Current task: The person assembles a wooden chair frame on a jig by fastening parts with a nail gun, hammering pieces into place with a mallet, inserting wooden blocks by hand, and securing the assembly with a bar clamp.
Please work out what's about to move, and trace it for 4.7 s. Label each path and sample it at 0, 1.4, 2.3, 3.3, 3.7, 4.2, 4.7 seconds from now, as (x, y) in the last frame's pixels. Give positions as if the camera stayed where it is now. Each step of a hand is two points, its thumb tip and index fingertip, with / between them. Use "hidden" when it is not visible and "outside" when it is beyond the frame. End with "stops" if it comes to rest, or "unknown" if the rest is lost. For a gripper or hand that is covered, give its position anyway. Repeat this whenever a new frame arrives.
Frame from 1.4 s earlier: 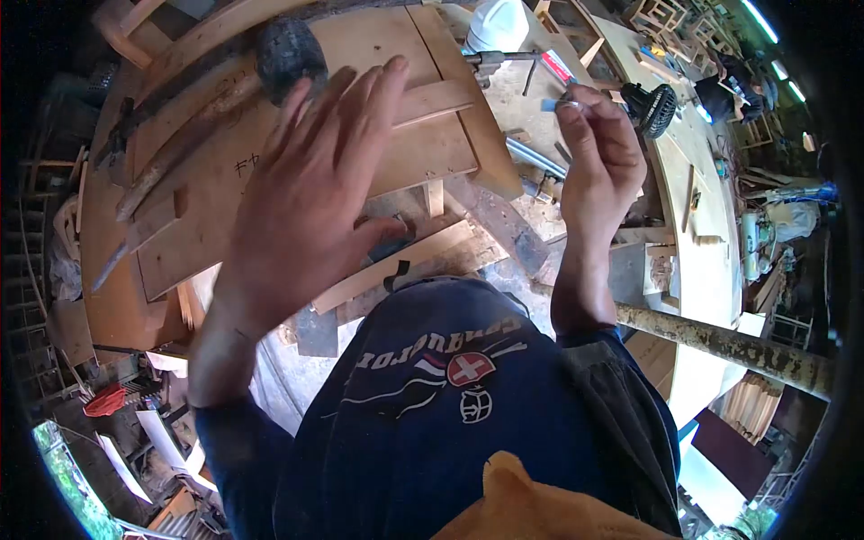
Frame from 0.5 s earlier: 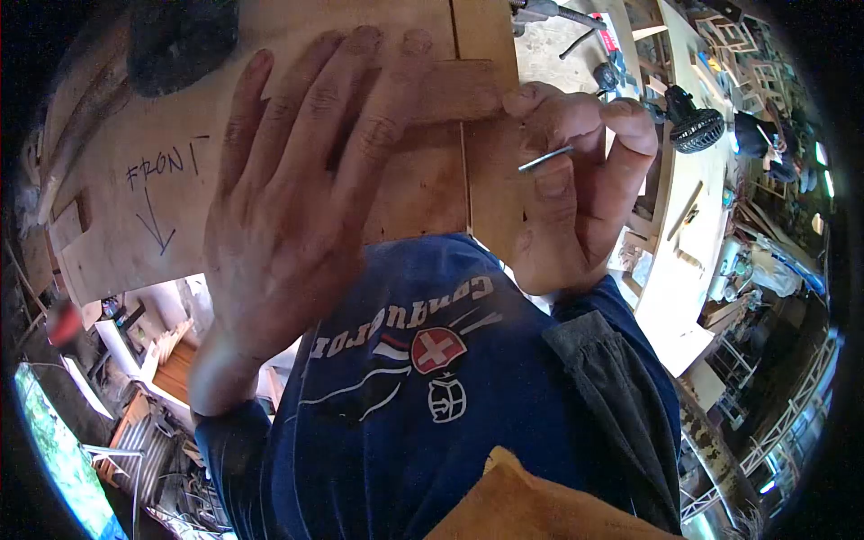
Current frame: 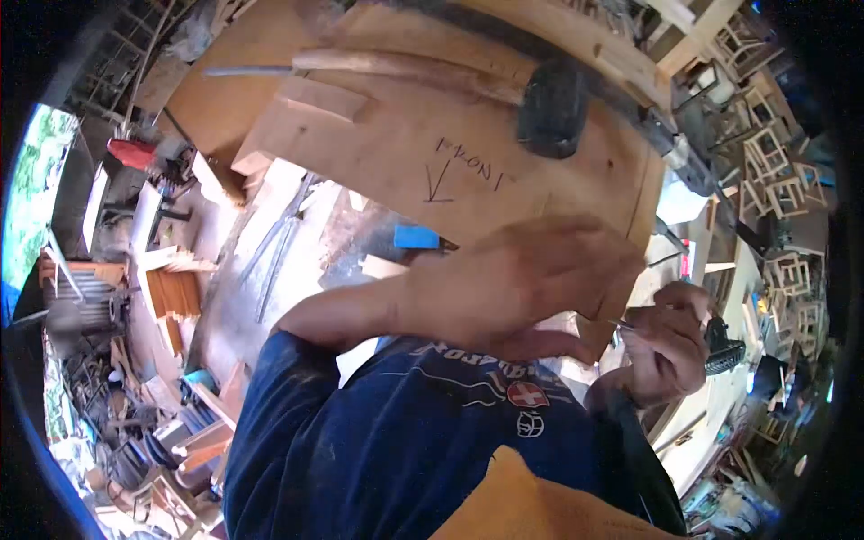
black rubber mallet with wooden handle: (527, 101) (537, 422) (474, 307) (493, 278) (386, 218) (392, 205) (477, 260)
left hand: (573, 342)/(639, 272) (420, 305)/(488, 290) (428, 240)/(491, 208) (379, 201)/(407, 145) (280, 152)/(272, 114) stops
right hand: (614, 331)/(635, 327) (570, 500)/(547, 452) (463, 336)/(480, 324) (461, 298)/(482, 288) (388, 258)/(398, 251) (376, 243)/(389, 231) (459, 285)/(477, 277)

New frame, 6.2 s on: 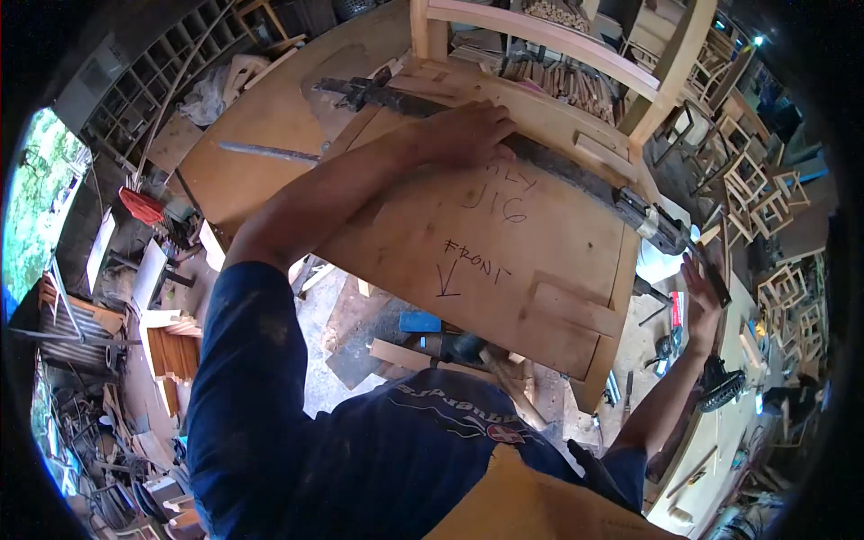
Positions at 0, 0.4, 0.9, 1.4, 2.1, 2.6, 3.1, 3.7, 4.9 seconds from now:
long metal bar clamp: (547, 159) (542, 151) (507, 251) (563, 320) (588, 341) (634, 376) (644, 369) (635, 368) (645, 376)
left hand: (511, 157)/(507, 128) (470, 151)/(488, 131) (431, 230)/(430, 217) (471, 274)/(456, 260) (489, 301)/(504, 261) (627, 373)/(653, 346) (634, 385)/(648, 360) (625, 382)/(648, 350) (630, 402)/(651, 361)
right hand: (693, 289)/(716, 248) (739, 292)/(727, 290) (700, 348)/(697, 338) (695, 377)/(683, 381) (682, 399)/(696, 379) (684, 403)/(705, 377) (607, 400)/(610, 396) (593, 301)/(596, 296) (600, 387)/(615, 356)

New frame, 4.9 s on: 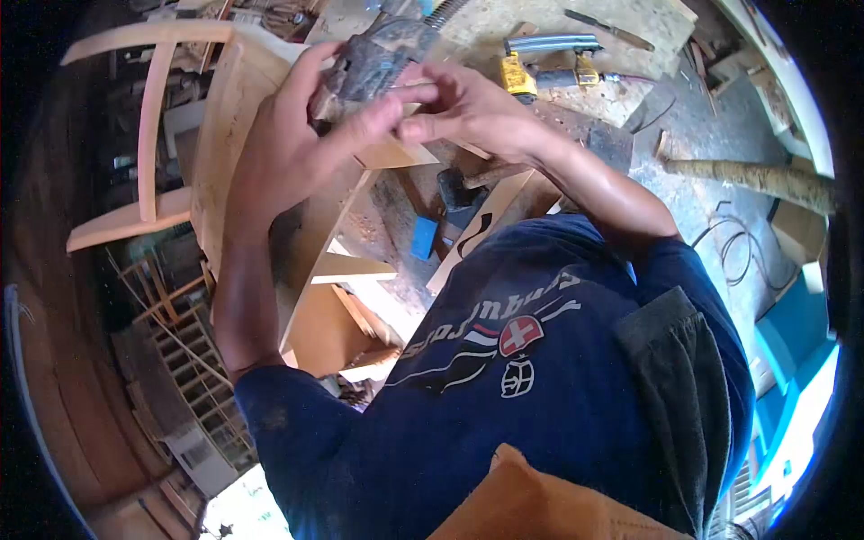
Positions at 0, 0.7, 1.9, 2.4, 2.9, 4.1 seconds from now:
left hand: (390, 105)/(359, 52) (403, 119)/(339, 27) (399, 118)/(357, 41) unknown
right hand: (398, 133)/(387, 89) (490, 80)/(461, 59) (563, 35)/outside unknown

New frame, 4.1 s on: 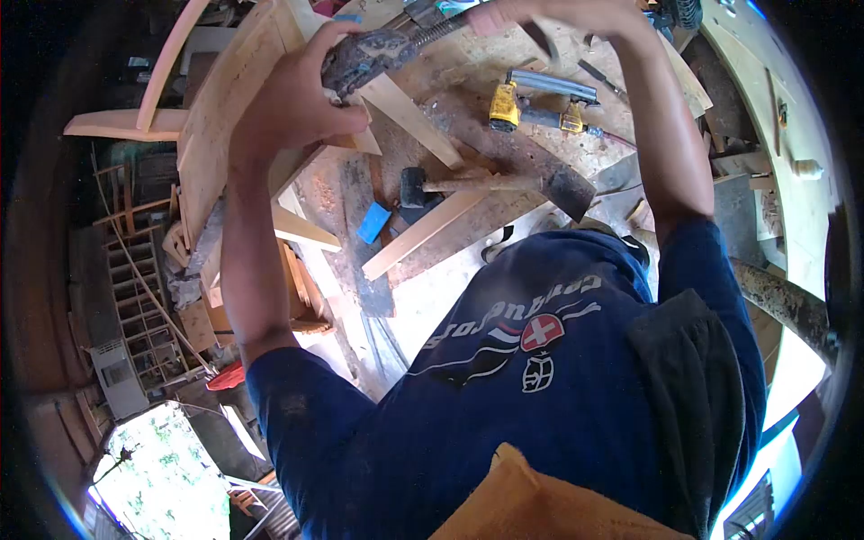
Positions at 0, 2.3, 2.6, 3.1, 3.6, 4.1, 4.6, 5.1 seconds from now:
long metal bar clamp: (371, 57) outside (277, 153) stops
small thin metal strip: hidden hidden hidden (520, 130) (420, 202) (337, 161) (302, 139) (315, 127)
left hand: (355, 106)/(358, 34) (313, 127)/(242, 97) (343, 225)/(337, 223) (382, 233)/(382, 235) (382, 214)/(383, 208) (345, 181)/(343, 163) (348, 147)/(355, 122) (353, 136)/(371, 109)
right hand: (490, 43)/outside outside (557, 41)/(547, 30) (525, 140)/(519, 129) (430, 199)/(413, 178) (338, 160)/(324, 146) (301, 138)/(305, 123) (318, 135)/(315, 119)

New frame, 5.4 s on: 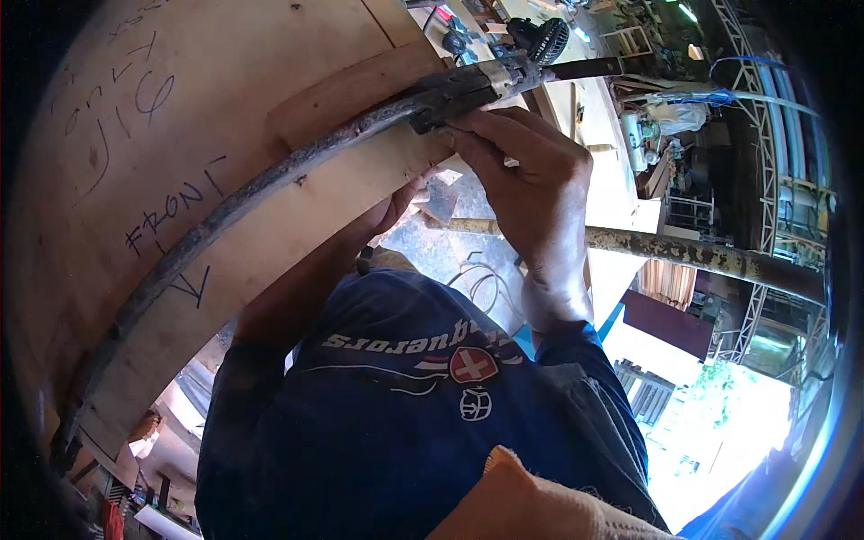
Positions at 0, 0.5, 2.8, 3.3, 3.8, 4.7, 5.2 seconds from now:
long metal bar clamp: (311, 159) (311, 159) hidden (263, 118) (287, 118) (312, 125) (326, 126)
right hand: (465, 139)/(467, 122) (634, 86)/(620, 64) unknown

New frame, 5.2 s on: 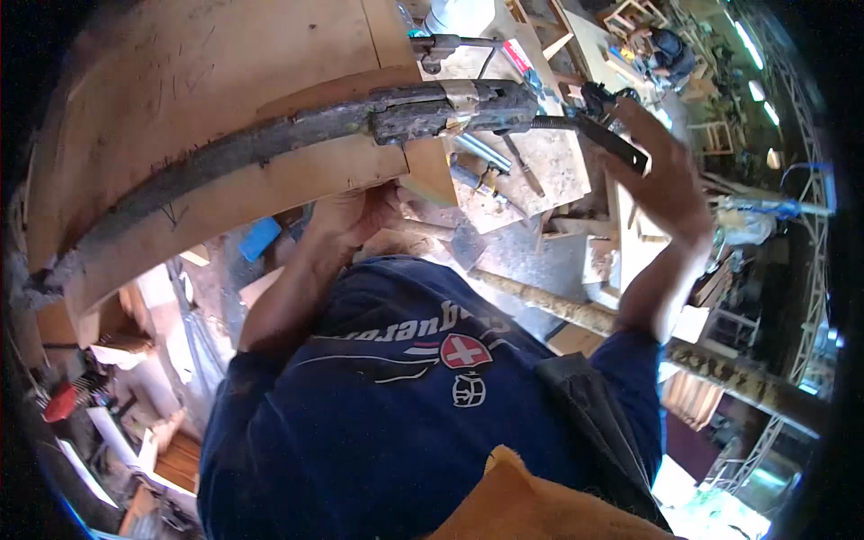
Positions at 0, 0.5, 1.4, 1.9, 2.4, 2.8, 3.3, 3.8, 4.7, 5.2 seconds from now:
long metal bar clamp: (311, 128) (312, 131) (237, 126) stops
left hand: (354, 154)/(399, 147) (376, 160)/(388, 146) (349, 224)/(359, 211) (302, 303)/(293, 276) (104, 346)/(70, 346) (87, 321)/(67, 290) (81, 309)/(65, 299) (82, 315)/(64, 300) (90, 323)/(69, 317) (95, 322)/(64, 319)
right hand: (604, 149)/(606, 106) (578, 54)/(582, 78) (478, 197)/(465, 195) (389, 274)/(376, 257) (282, 278)/(280, 268) (358, 282)/(366, 271) (390, 205)/(473, 150) (381, 196)/(457, 146) (402, 189)/(454, 165) (421, 180)/(460, 151)

